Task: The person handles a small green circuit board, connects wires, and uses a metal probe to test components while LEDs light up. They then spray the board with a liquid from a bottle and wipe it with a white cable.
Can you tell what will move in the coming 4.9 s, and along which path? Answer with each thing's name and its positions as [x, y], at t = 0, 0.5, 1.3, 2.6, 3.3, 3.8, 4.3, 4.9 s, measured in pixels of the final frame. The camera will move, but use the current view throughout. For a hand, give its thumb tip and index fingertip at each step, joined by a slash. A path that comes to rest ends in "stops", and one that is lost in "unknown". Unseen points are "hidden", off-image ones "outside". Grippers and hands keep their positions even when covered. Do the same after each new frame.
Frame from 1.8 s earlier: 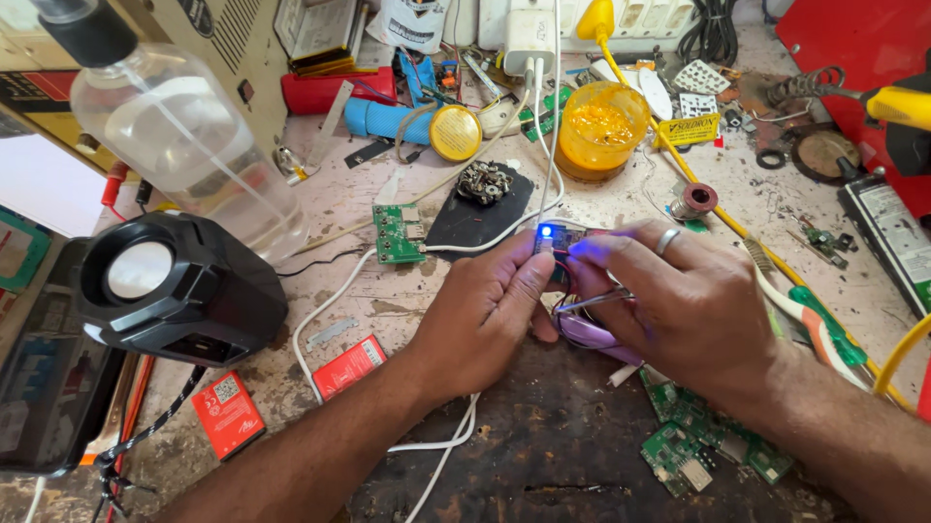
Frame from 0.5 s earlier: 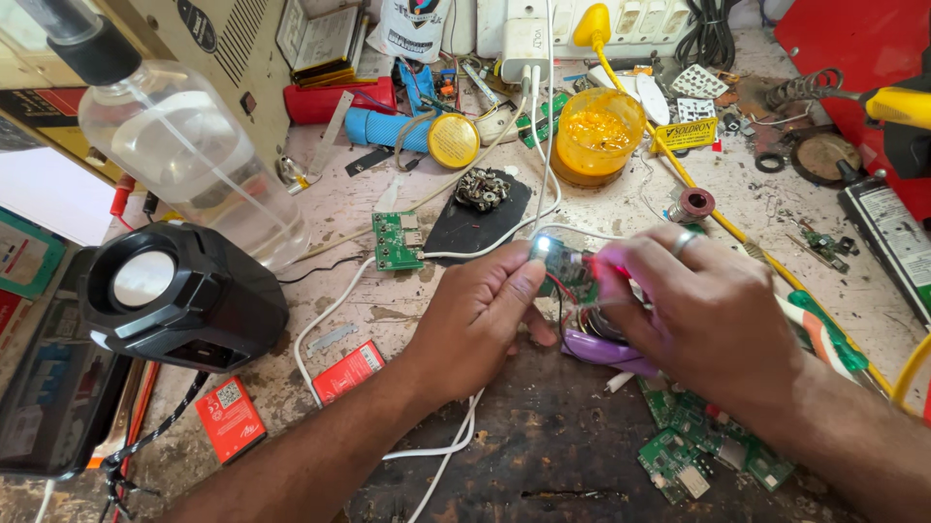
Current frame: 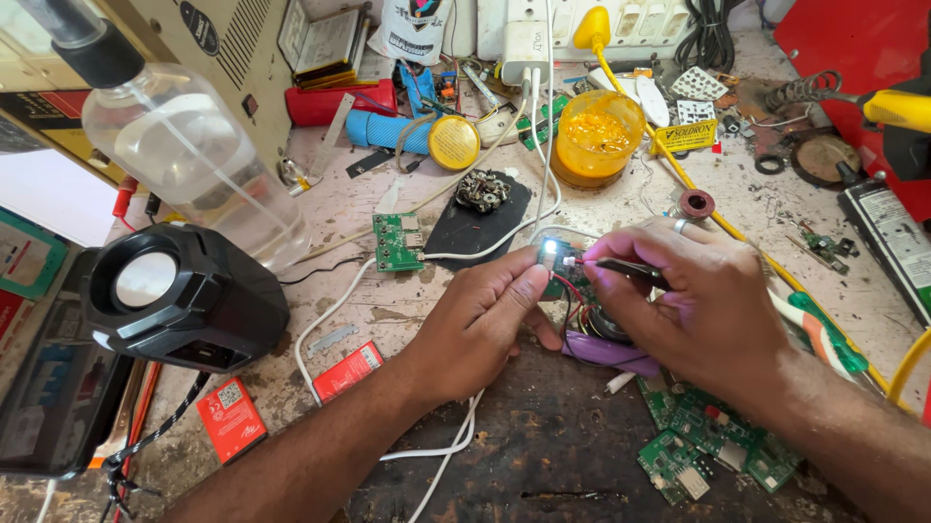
metal tweezers: [631, 270] [617, 281] [608, 298] [619, 268] [599, 304] [600, 315] [694, 235] [689, 241]
white charging cable: [463, 433] [462, 433] [459, 440] [459, 434] [460, 435] [462, 441] [462, 442] [473, 415]
left hand: [545, 275]/[575, 271] [549, 278]/[580, 242] [563, 287]/[585, 225] [564, 289]/[576, 252] [560, 290]/[562, 263] [566, 295]/[566, 273] [570, 288]/[539, 254] [466, 216]/[464, 265]
right hand: [605, 280]/[605, 254] [594, 287]/[601, 261] [585, 281]/[606, 263] [588, 278]/[590, 253] [595, 287]/[594, 259] [581, 311]/[589, 259] [632, 267]/[627, 265] [629, 267]/[627, 262]

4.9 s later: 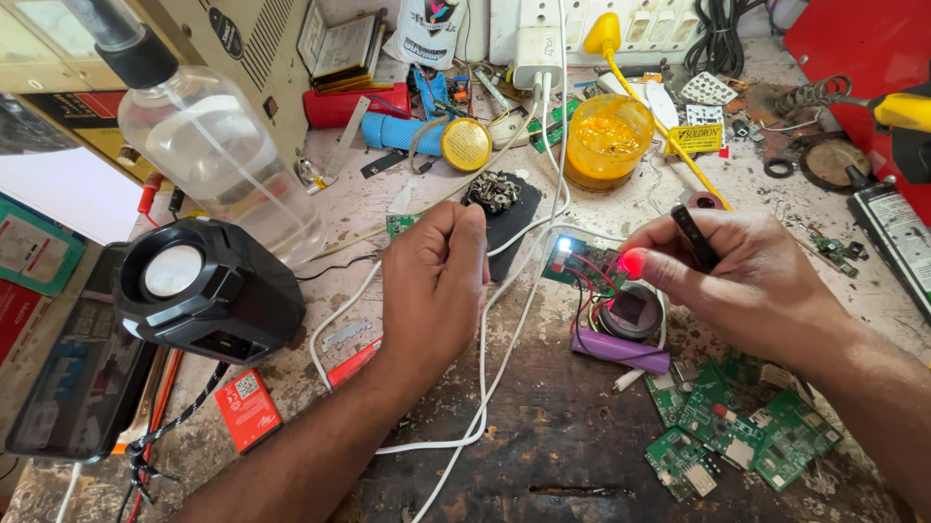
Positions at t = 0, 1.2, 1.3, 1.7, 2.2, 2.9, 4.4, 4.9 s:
metal tweezers: [695, 240] [687, 242] [687, 241] [689, 250] [684, 247] [687, 247] [755, 223] [718, 233]
left hand: [478, 213]/[476, 261] [507, 224]/[523, 258] [542, 252]/[535, 241] [554, 270]/[558, 245] [548, 269]/[560, 249] [562, 282]/[553, 269] [562, 302]/[547, 279] [566, 306]/[538, 222]
right hand: [636, 264]/[635, 261] [639, 264]/[630, 260] [638, 266]/[630, 258] [631, 272]/[632, 262] [635, 266]/[624, 259] [639, 266]/[626, 260] [691, 229]/[660, 239] [657, 265]/[637, 253]

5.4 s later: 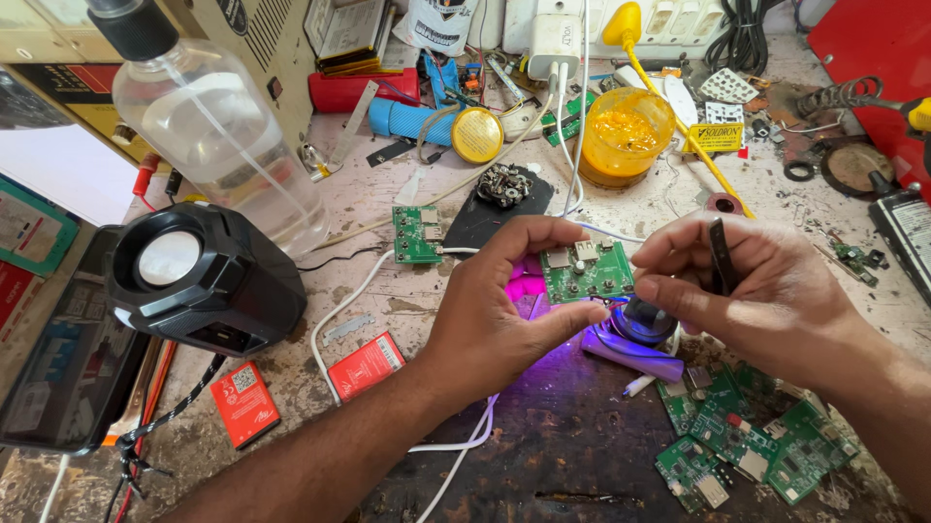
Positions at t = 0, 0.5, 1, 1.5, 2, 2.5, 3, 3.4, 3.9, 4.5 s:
small green circuit board with LEDs: [586, 270] [573, 267] [573, 265] [571, 265] [569, 268] [568, 268] [569, 268] [576, 262] [576, 261] [568, 243]
metal tweezers: [720, 259] [779, 213] [776, 225] [771, 227] [769, 229] [769, 228] [769, 227] [838, 186] [685, 302] [673, 291]
purple cylindrical battery: [631, 354] [631, 354] [631, 354] [631, 354] [631, 354] [631, 354] [631, 354] [631, 354] [631, 354] [616, 339]
small round speaker driver: [643, 317] [643, 317] [643, 317] [643, 317] [643, 317] [643, 317] [643, 317] [643, 317] [640, 314] [629, 303]
left hand: [606, 318]/[576, 234] [589, 312]/[554, 216] [586, 305]/[549, 212] [587, 304]/[547, 218] [587, 307]/[549, 220] [587, 307]/[551, 223] [586, 308]/[552, 223] [582, 299]/[565, 249] [565, 260]/[573, 258] [556, 242]/[563, 237]
right hand: [658, 284]/[647, 268] [750, 221]/[718, 214] [702, 262]/[692, 248] [698, 263]/[686, 251] [693, 265]/[682, 256] [691, 266]/[681, 255] [690, 268]/[680, 258] [742, 250]/[731, 242] [652, 344]/[626, 290] [650, 329]/[609, 284]

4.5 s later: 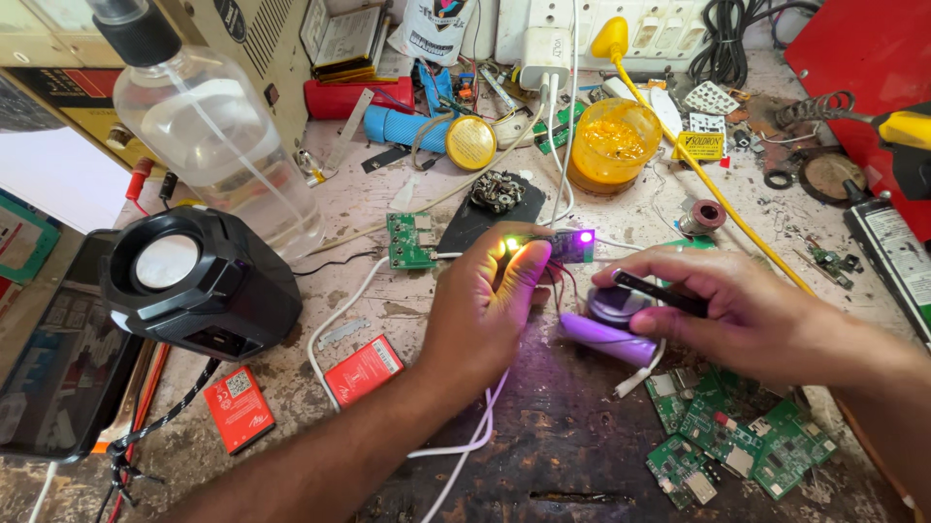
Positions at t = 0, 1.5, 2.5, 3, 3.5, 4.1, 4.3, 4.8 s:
small green circuit board with LEDs: [560, 245] [563, 268] stops
metal tweezers: [660, 292] [672, 242] [765, 222] [755, 221] [750, 223] [756, 223] stops
purple cylindrical battery: [607, 338] [548, 375] stops
left hand: [548, 245]/[555, 240] [579, 301]/[569, 258] [585, 306]/[534, 207] [585, 305]/[539, 214] [588, 298]/[539, 214] [587, 299]/[537, 218] [588, 301]/[535, 210] [590, 307]/[533, 210]
right hand: [638, 328]/[599, 286] [639, 264]/[639, 286] [697, 265]/[685, 241] [682, 269]/[674, 245] [680, 267]/[667, 248] [676, 268]/[670, 249] [679, 265]/[672, 247] [683, 265]/[674, 246]

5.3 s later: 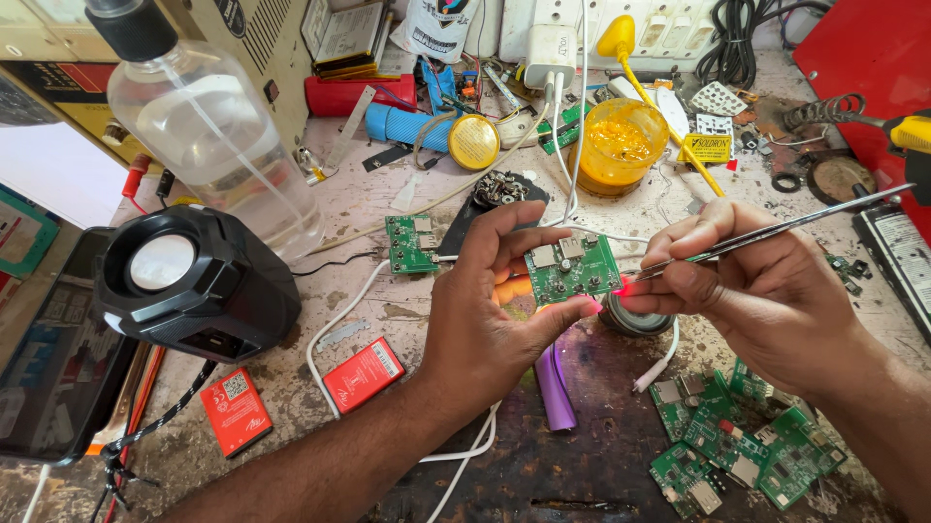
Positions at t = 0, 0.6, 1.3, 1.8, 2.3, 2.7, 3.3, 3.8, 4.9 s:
small green circuit board with LEDs: [573, 270] [569, 266] [572, 268] [571, 267] [570, 269] [570, 269] [570, 258] [583, 270] [586, 298]
metal tweezers: [771, 230] [794, 218] [764, 231] [765, 233] [764, 235] [806, 178] [752, 221] [714, 213] [714, 213]
left hand: [597, 314]/[538, 212] [588, 303]/[558, 251] [588, 305]/[563, 251] [589, 309]/[527, 205] [591, 313]/[527, 205] [582, 300]/[560, 254] [553, 273]/[557, 233] [587, 318]/[580, 234] [592, 331]/[599, 255]
right hand: [687, 274]/[682, 257] [719, 252]/[702, 228] [693, 272]/[681, 254] [691, 275]/[679, 257] [689, 277]/[678, 258] [710, 241]/[726, 194] [745, 253]/[772, 222] [622, 312]/[621, 277] [617, 305]/[619, 260]

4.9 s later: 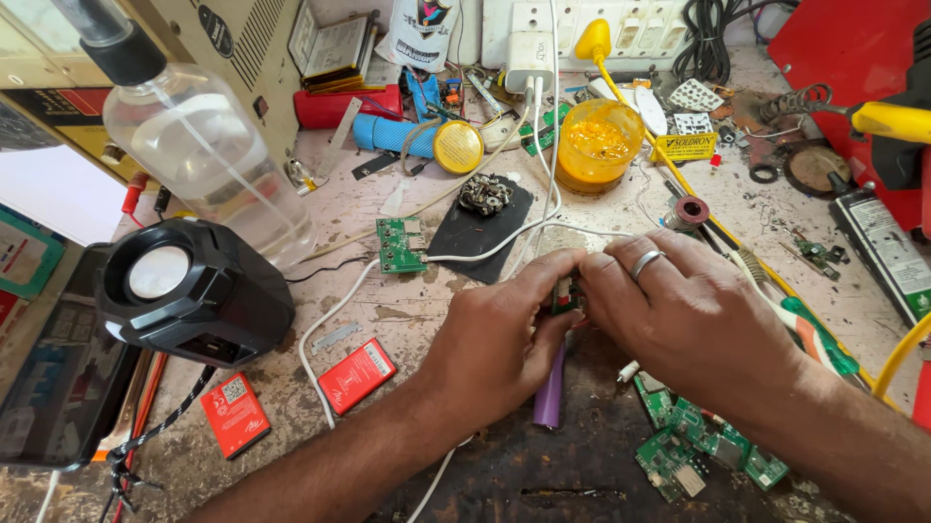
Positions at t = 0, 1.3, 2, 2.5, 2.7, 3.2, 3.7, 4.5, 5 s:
small green circuit board with LEDs: [567, 291] [559, 251] [568, 272] [567, 280] [584, 267] [577, 266] [500, 221] [518, 233] [524, 242]
purple cylindrical battery: [550, 385] [550, 385] [550, 385] [550, 385] [550, 385] [550, 385] [550, 385] [581, 345] [693, 271]
small round speaker driver: [617, 299] [617, 299] [617, 299] [617, 299] [617, 299] [617, 299] [617, 299] [709, 265] [765, 245]
left hand: [575, 323]/[578, 249] [563, 297]/[555, 215] [567, 318]/[568, 237] [558, 323]/[577, 249] [554, 306]/[583, 242] [563, 308]/[583, 241] [508, 259]/[496, 191] [524, 269]/[509, 206] [525, 280]/[512, 217]
right hand: [598, 297]/[597, 253] [603, 285]/[609, 255] [581, 302]/[585, 274] [579, 308]/[589, 281] [579, 300]/[597, 277] [579, 299]/[596, 281] [589, 313]/[593, 260] [571, 296]/[593, 285] [764, 152]/[750, 188]

